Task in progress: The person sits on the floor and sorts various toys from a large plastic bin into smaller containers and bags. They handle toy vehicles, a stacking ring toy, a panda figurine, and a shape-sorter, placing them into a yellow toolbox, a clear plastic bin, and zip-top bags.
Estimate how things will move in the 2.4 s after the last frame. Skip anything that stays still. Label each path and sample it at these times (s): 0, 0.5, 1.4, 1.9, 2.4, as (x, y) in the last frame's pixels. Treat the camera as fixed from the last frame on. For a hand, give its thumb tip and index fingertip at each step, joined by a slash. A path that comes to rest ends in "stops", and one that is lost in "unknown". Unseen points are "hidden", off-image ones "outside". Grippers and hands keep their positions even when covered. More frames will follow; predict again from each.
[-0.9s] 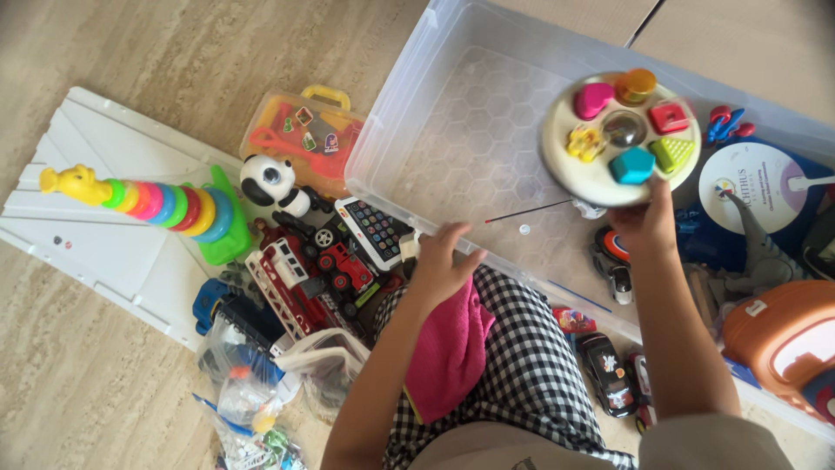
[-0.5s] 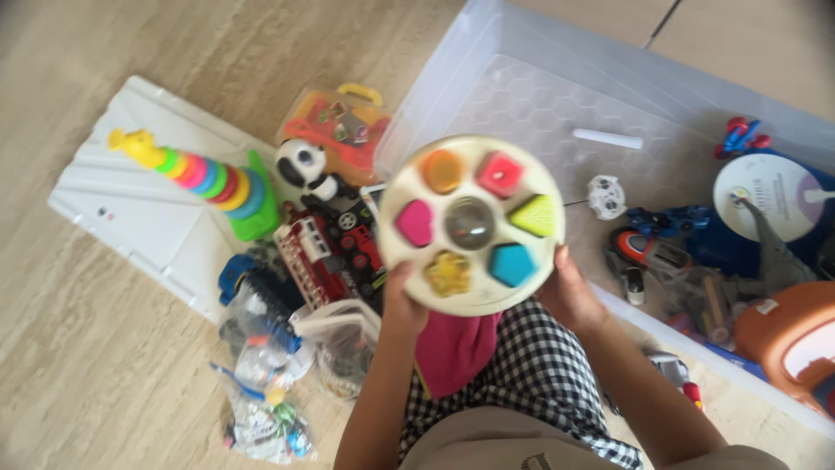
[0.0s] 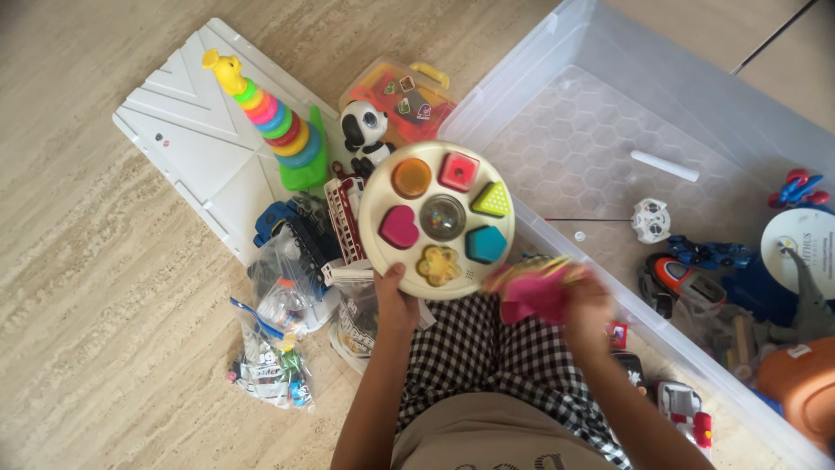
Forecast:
round cream shape-sorter toy: (438, 219) (453, 242) (497, 292) (520, 322) (488, 271)
pink cloth with yellow trim: (535, 291) (550, 299) (537, 216) (517, 242) (614, 273)
left hand: (401, 267)/(394, 242) (404, 278)/(415, 257) (423, 294)/(449, 276) (444, 303)/(471, 283) (425, 281)/(443, 264)
right hand: (562, 284)/(553, 278) (565, 298)/(565, 276) (560, 214)/(532, 217) (522, 249)/(494, 239) (573, 228)/(563, 211)

